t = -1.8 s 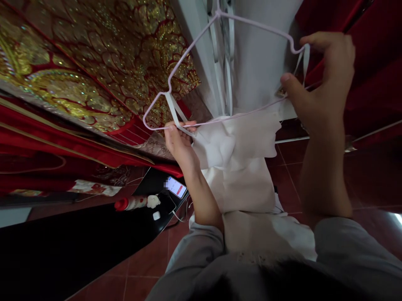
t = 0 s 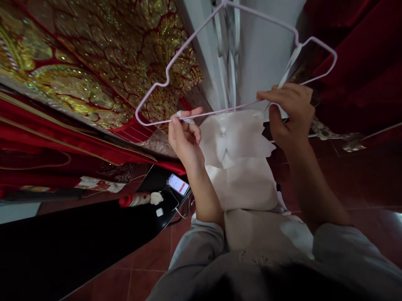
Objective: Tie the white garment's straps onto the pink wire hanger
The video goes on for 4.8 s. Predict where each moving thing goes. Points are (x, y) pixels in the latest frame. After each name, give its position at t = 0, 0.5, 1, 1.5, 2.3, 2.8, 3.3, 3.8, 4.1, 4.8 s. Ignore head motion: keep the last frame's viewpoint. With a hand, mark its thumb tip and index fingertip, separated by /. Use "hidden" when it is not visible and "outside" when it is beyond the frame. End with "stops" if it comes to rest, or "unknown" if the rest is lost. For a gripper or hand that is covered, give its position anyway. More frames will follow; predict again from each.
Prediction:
pink wire hanger: (231, 62) (235, 59) (243, 62) (241, 66) (241, 63) (236, 62) (234, 61) (243, 62) (235, 61) (235, 60)
left hand: (172, 113)/(188, 117) (173, 114)/(190, 124) (187, 117)/(200, 124) (166, 112)/(159, 104) (164, 97)/(158, 93) (161, 115)/(171, 122) (162, 119)/(171, 126) (187, 125)/(194, 124) (157, 111)/(162, 98) (174, 118)/(182, 121)
right hand: (272, 108)/(255, 98) (357, 18)/(327, 13) (264, 124)/(268, 100) (269, 113)/(267, 87) (269, 113)/(266, 90) (355, 84)/(372, 61) (285, 74)/(305, 37) (249, 130)/(251, 110) (248, 128)/(247, 111) (292, 97)/(296, 83)

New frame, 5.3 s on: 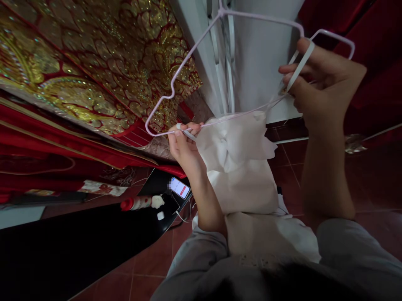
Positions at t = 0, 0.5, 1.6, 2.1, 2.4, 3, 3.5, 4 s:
pink wire hanger: (236, 67) (231, 69) (235, 69) (228, 70) (227, 69) (231, 69) (234, 70) (228, 70)
left hand: (177, 127)/(184, 130) (174, 127)/(182, 131) (159, 97)/(165, 108) (172, 119)/(178, 123) (171, 122)/(179, 126) (182, 126)/(189, 126) (138, 122)/(142, 107) (182, 124)/(191, 124)
right hand: (283, 80)/(299, 42) (372, 57)/outside (265, 117)/(284, 87) (330, 91)/(348, 74) (298, 68)/(312, 51) (244, 140)/(243, 114) (244, 131)/(243, 116) (247, 133)/(248, 115)

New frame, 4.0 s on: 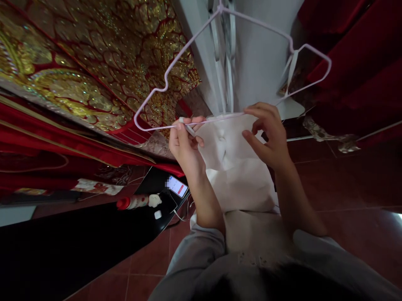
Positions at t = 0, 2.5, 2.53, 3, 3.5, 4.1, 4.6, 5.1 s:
pink wire hanger: (229, 67) (231, 69) (230, 70) (232, 65) (233, 64) (226, 67) (237, 65) (228, 67)
left hand: (181, 121)/(190, 122) (178, 119)/(179, 119) (182, 120)/(184, 121) (185, 122)/(188, 124) (189, 123)/(193, 126) (150, 112)/(174, 120) (152, 127)/(137, 115) (179, 115)/(181, 112)
right hand: (246, 132)/(248, 113) (275, 116)/(253, 110) (275, 116)/(253, 110) (342, 62)/(347, 54) (298, 93)/(300, 66) (246, 131)/(245, 114) (246, 129)/(246, 112) (240, 135)/(242, 113)

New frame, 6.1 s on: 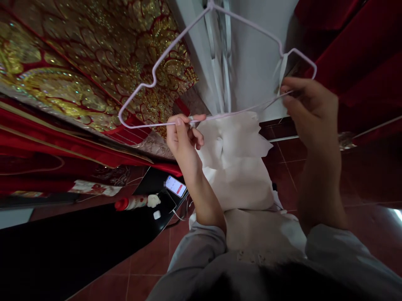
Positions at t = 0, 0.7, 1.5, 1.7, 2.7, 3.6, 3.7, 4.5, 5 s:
pink wire hanger: (216, 65) (224, 63) (229, 64) (231, 63) (223, 66) (228, 67) (227, 65) (224, 67) (224, 66)
left hand: (176, 116)/(187, 127) (182, 114)/(194, 126) (159, 106)/(130, 93) (170, 98)/(150, 85) (148, 120)/(161, 122) (187, 130)/(194, 133) (184, 132)/(194, 135) (178, 121)/(189, 126) (178, 121)/(187, 130)
right hand: (281, 104)/(280, 84) (330, 103)/(343, 68) (266, 120)/(263, 99) (263, 127)/(260, 102) (329, 77)/(348, 57) (233, 132)/(231, 119) (233, 131)/(231, 117) (236, 135)/(232, 118) (270, 87)/(269, 76)

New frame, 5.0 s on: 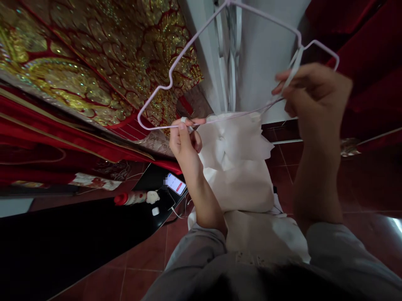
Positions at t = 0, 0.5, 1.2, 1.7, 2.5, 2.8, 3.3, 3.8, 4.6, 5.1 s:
pink wire hanger: (234, 64) (244, 58) (239, 60) (235, 64) (236, 60) (239, 60) (240, 64) (237, 64) (241, 62) (230, 63)
left hand: (183, 118)/(192, 128) (189, 119)/(197, 127) (171, 100)/(164, 94) (161, 109)/(160, 107) (167, 118)/(176, 121) (173, 118)/(183, 121) (196, 127)/(205, 128) (155, 124)/(165, 118) (185, 115)/(193, 129) (179, 123)/(187, 117)

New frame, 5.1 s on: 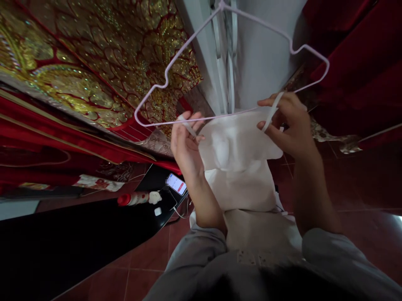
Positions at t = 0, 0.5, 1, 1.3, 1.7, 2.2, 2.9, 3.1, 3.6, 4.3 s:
pink wire hanger: (227, 64) (238, 62) (235, 64) (242, 56) (232, 60) (237, 66) (232, 64) (230, 64) (225, 63) (232, 63)
left hand: (179, 124)/(186, 118) (170, 101)/(157, 95) (156, 108)/(159, 111) (174, 119)/(173, 120) (172, 122)/(169, 125) (185, 127)/(186, 126) (159, 122)/(168, 118) (177, 115)/(187, 121) (178, 116)/(183, 123) (181, 124)/(188, 118)
right hand: (258, 127)/(260, 104) (257, 133)/(264, 106) (248, 137)/(257, 107) (314, 92)/(343, 60) (292, 71)/(299, 44) (237, 136)/(234, 115) (237, 137)/(233, 117) (256, 131)/(262, 109) unknown

